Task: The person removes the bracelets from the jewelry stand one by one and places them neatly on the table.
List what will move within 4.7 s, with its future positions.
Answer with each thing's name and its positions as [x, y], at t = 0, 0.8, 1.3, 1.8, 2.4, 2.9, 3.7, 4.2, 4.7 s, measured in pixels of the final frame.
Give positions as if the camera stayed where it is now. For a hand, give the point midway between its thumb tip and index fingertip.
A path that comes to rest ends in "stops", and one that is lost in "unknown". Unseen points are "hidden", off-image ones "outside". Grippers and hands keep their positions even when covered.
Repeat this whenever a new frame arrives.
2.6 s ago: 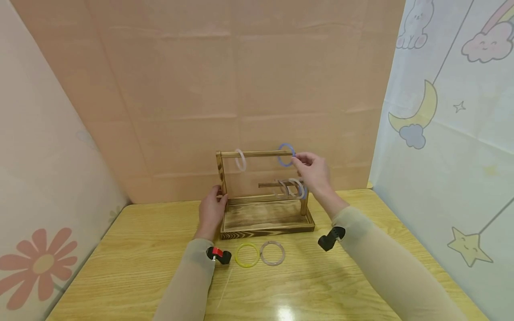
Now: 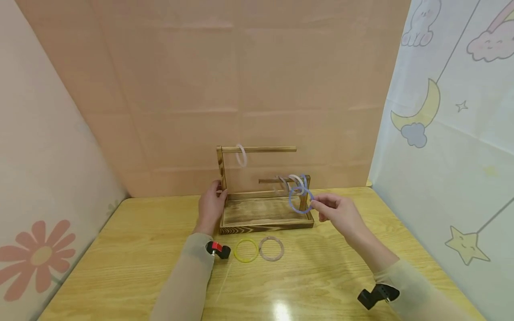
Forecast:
blue bracelet: [301, 200] [296, 228] [297, 237] [297, 243] [296, 245] stops
right hand: [316, 203] [310, 229] [310, 237] [310, 243] [309, 246] [309, 247] [310, 245] [305, 226] [295, 205]

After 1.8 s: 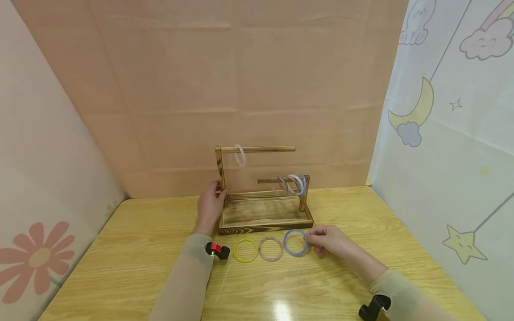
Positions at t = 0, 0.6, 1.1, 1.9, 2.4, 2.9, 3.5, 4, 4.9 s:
right hand: [310, 242] [309, 245] [309, 246] [310, 244] [304, 225] [294, 204] [278, 182] [269, 172] [259, 164]

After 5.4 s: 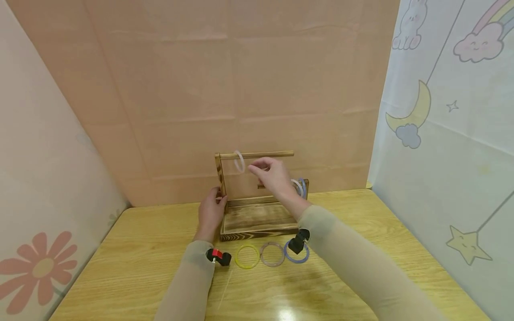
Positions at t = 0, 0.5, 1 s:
milky white bracelet: [239, 161] [239, 161] [232, 154]
left hand: [227, 193] [222, 187] [218, 184]
right hand: [252, 166] [242, 160] [237, 158]

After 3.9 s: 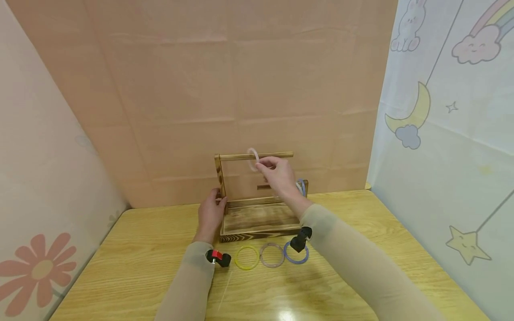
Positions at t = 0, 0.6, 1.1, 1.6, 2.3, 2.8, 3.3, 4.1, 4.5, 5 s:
milky white bracelet: [254, 160] [261, 159] [265, 155] [275, 154] [295, 159] [305, 163] [313, 167] [320, 187] [320, 200] [322, 216]
right hand: [259, 164] [267, 162] [270, 158] [282, 158] [303, 164] [314, 167] [323, 171] [334, 192] [335, 203] [337, 218]

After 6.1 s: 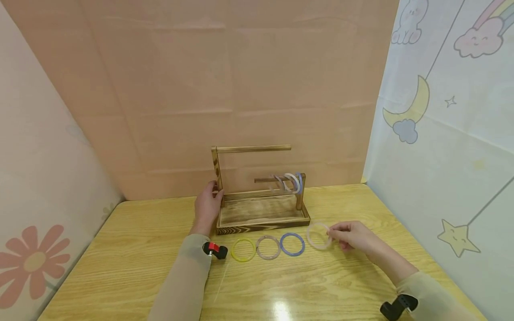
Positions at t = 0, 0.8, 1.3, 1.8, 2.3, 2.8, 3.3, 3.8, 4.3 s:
right hand: [333, 236] [332, 242] [333, 241] [333, 238] [330, 230] [323, 217] [306, 207] [295, 194] [288, 188]

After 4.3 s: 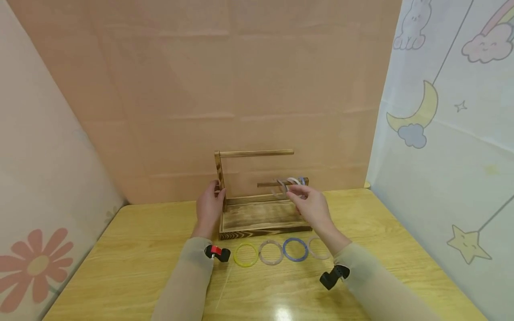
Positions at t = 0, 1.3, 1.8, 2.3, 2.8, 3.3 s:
translucent grey-mauve bracelet: [280, 188] [280, 188] [279, 188] [276, 185] [269, 184] [262, 179]
right hand: [291, 192] [287, 192] [286, 190] [283, 187] [277, 185] [270, 179]

